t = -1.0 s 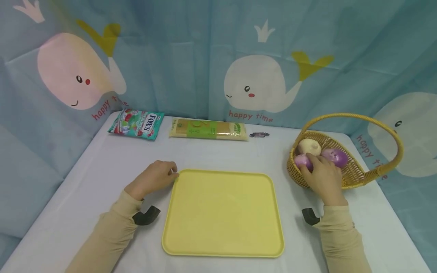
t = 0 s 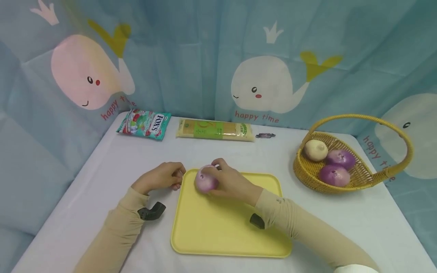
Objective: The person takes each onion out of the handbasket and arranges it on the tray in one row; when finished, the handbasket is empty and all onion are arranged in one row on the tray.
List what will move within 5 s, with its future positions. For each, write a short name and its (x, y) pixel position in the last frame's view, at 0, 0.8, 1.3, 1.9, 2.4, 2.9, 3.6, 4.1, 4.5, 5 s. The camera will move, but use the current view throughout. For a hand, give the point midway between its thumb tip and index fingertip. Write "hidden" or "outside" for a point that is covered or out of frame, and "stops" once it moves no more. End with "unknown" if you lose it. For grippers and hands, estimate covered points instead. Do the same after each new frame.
light purple onion: (207, 180) (194, 176) stops
purple onion: (335, 176) (335, 176) (335, 176) (327, 172) (333, 166) (251, 172) (224, 177) (218, 176) stops
right hand: (200, 183) (188, 180) (216, 169) (324, 165) (325, 161) (245, 174) (218, 179) (213, 177) (214, 177) unknown

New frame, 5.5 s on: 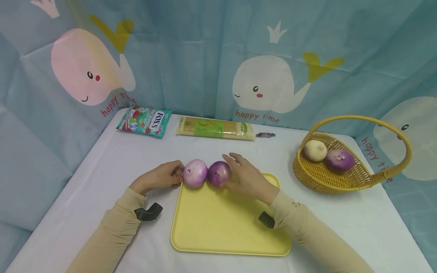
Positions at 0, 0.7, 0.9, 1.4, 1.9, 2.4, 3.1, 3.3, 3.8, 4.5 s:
purple and cream onion: (315, 151) (315, 151) (315, 151) (314, 149) (313, 155) (313, 157) (309, 146) (292, 153) (269, 171) (254, 177)
right hand: (220, 170) (305, 142) (317, 138) (306, 146) (308, 152) (307, 153) (306, 146) (291, 152) (264, 170) (255, 183)

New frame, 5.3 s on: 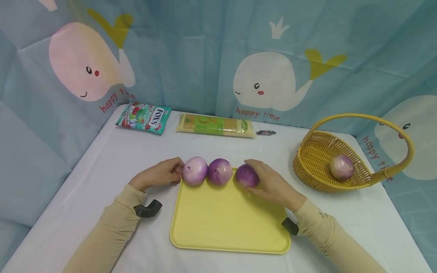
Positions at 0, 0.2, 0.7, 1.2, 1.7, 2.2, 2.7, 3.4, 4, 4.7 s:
purple and cream onion: (342, 168) (342, 168) (342, 168) (342, 168) (339, 167) (336, 167) (334, 156) (298, 156) (291, 158) (283, 168)
right hand: (242, 177) (240, 176) (237, 176) (252, 166) (324, 145) (332, 160) (329, 151) (296, 154) (288, 157) (280, 168)

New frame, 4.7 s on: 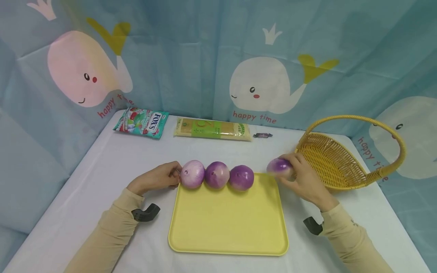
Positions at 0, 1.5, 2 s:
purple and cream onion: (279, 169) (269, 180) hidden
right hand: (277, 169) (266, 184) unknown

